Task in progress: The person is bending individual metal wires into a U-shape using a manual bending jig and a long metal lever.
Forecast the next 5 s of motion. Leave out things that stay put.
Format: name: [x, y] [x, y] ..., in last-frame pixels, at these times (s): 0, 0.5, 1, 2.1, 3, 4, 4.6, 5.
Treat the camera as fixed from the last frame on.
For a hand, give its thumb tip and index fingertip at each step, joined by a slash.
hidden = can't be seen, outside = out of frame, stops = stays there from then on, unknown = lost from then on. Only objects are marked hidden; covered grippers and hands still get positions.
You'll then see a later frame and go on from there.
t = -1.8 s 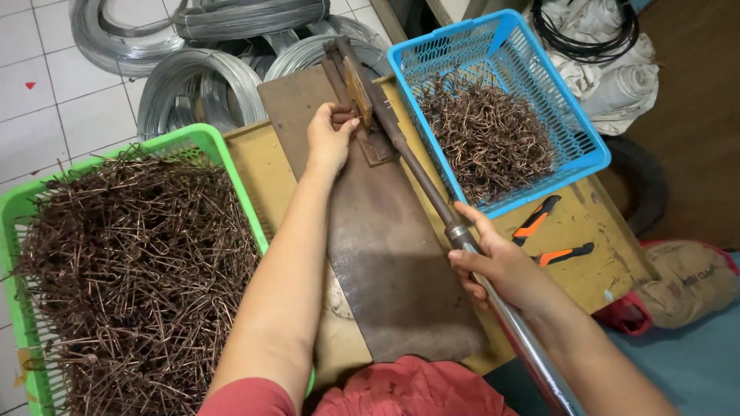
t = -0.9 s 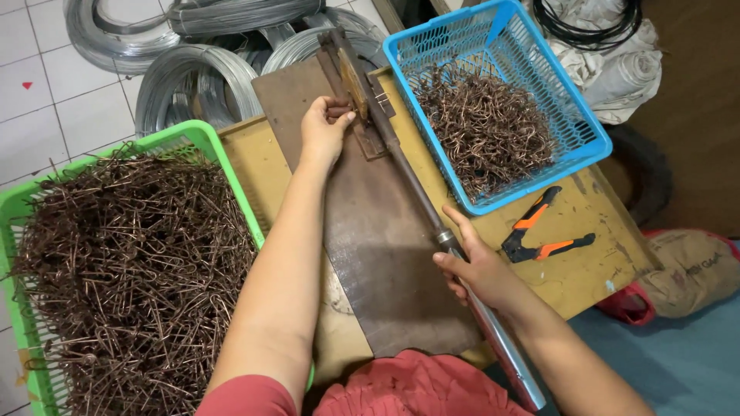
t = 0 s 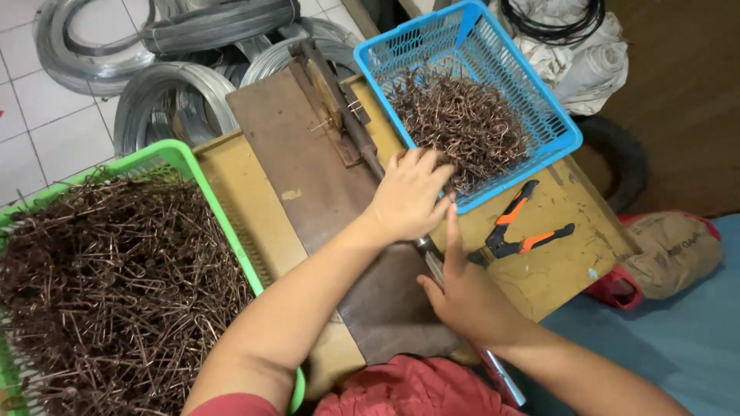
copper-colored looped wire: [336, 117] [336, 117] [336, 117] [336, 117] [323, 122] [336, 153] [387, 192] [381, 207]
left hand: [452, 198]/[450, 175] [459, 215]/[455, 194] [452, 222]/[468, 164] [448, 207]/[456, 168] [314, 129]/[313, 122] [327, 126]/[330, 137] [386, 195]/[394, 173] [384, 200]/[385, 190]
right hand: [423, 281]/[451, 208] [423, 272]/[424, 209] [418, 273]/[413, 217] [416, 265]/[419, 215] [413, 272]/[421, 274] [420, 275]/[422, 270] [410, 276]/[414, 269] [410, 278]/[415, 274]

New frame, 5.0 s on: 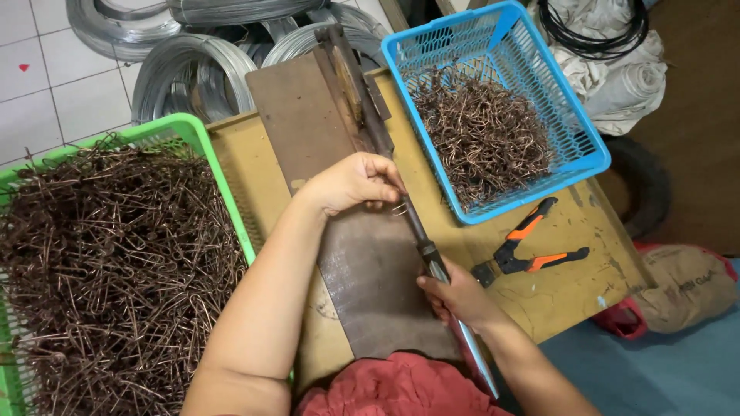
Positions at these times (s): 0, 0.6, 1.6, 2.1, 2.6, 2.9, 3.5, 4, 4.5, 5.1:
copper-colored looped wire: [398, 206] [373, 201] [395, 189] [388, 198] [388, 187] [392, 176] [404, 178] hidden hidden hidden
left hand: [402, 198]/[404, 188] [402, 170]/[386, 193] [397, 198]/[406, 153] [398, 192]/[398, 176] [396, 164]/[397, 166] [400, 174]/[408, 157] [400, 187]/[411, 180] [524, 146]/[528, 135] [443, 349]/[458, 322] [214, 229]/[203, 209]

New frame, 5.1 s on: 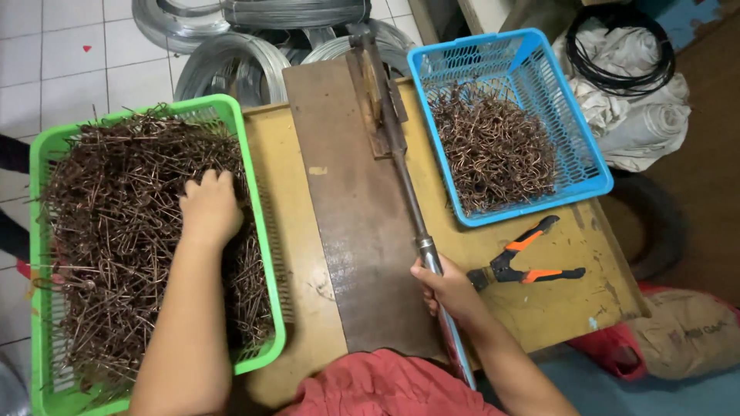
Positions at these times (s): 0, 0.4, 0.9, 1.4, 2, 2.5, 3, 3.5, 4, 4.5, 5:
long metal bending lever: [424, 242] [428, 243] [428, 243] [426, 242] [425, 243] [426, 243] [439, 236] [445, 226] [444, 228] [440, 233] [439, 233]
copper-colored looped wire: hidden hidden hidden hidden [278, 178] [343, 131] [354, 115] [358, 113] [365, 120] [370, 113] [383, 110]
left hand: [235, 202]/[227, 183] [230, 192]/[232, 184] [219, 202]/[214, 191] [217, 202]/[223, 202] [288, 183]/[277, 172] [340, 122]/[329, 123] [336, 110]/[327, 118] [339, 108]/[331, 114] [360, 113]/[353, 121] [357, 112]/[349, 124] [367, 111]/[360, 122]
right hand: [412, 267]/[416, 270] [414, 267]/[418, 270] [414, 267]/[419, 270] [413, 266]/[417, 270] [413, 269]/[417, 273] [424, 262]/[424, 263] [439, 258]/[432, 257] [443, 260]/[435, 257] [440, 258]/[434, 255] [438, 264]/[435, 245] [438, 266]/[436, 242]

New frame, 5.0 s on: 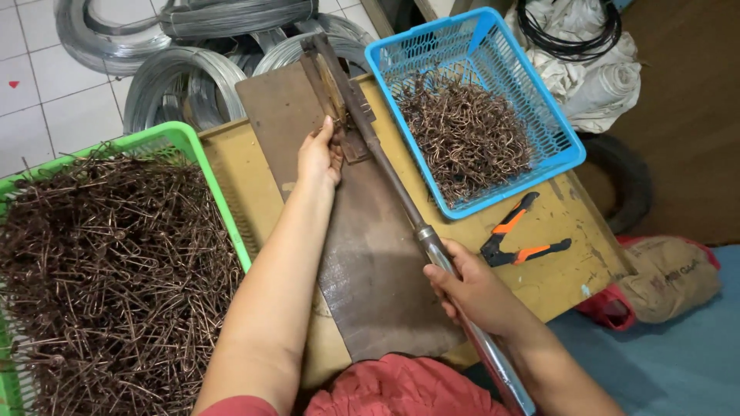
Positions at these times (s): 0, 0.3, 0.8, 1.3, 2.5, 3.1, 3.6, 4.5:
long metal bending lever: [424, 233] [421, 238] [422, 238] [420, 238] [416, 249] [413, 246] stops
left hand: [330, 116]/[325, 128] [333, 115]/[330, 127] [335, 114]/[332, 126] [331, 108]/[299, 129] [455, 238]/[463, 212] [452, 238]/[469, 205] [451, 240]/[466, 205] [324, 126]/[322, 124]
right hand: [428, 268]/[422, 243] [423, 272]/[420, 246] [423, 270]/[419, 248] [418, 271]/[420, 252] [421, 282]/[429, 238] [413, 274]/[429, 239] [412, 276]/[427, 244] [410, 271]/[430, 222]

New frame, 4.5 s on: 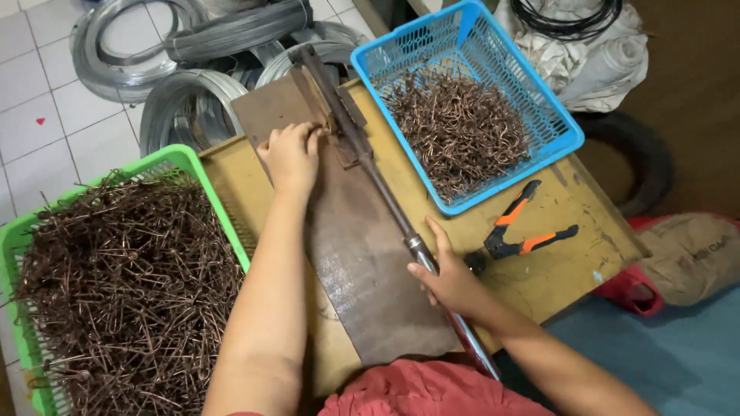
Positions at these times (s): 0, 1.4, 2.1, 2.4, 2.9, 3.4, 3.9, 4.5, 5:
copper-colored looped wire: [331, 127] [342, 178] [377, 177] [357, 176] [350, 183] [365, 179] [375, 168] [371, 180] [372, 163]
left hand: [319, 133]/[317, 131] [352, 150]/[343, 158] [375, 180]/[377, 150] [370, 189]/[371, 169] [365, 199]/[364, 181] [374, 193]/[368, 178] [373, 180]/[391, 160] [383, 184]/[379, 149] [372, 171]/[393, 141]
right hand: [412, 268]/[430, 218] [414, 278]/[424, 221] [410, 272]/[413, 217] [412, 273]/[412, 220] stops

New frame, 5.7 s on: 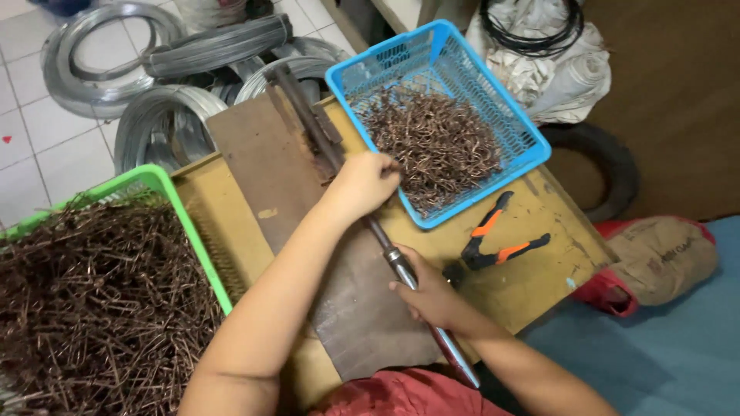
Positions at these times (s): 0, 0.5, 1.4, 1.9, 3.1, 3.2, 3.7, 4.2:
long metal bending lever: [392, 254] [392, 254] [399, 249] [398, 247] [393, 249] [392, 250] [391, 214] [390, 212]
copper-colored looped wire: hidden hidden hidden hidden [197, 225] [212, 214] [299, 147] [300, 138]
left hand: [401, 178]/[398, 175] [417, 207]/[410, 167] [172, 275]/[185, 263] [173, 288]/[194, 249] [190, 248]/[176, 222] [217, 245]/[197, 217] [290, 157]/[290, 150] [284, 150]/[287, 144]
right hand: [390, 285]/[388, 247] [391, 283]/[392, 248] [396, 277]/[398, 238] [396, 277]/[398, 240] [391, 279]/[397, 240] [390, 280]/[394, 235] [399, 247]/[394, 190] [397, 252]/[395, 191]

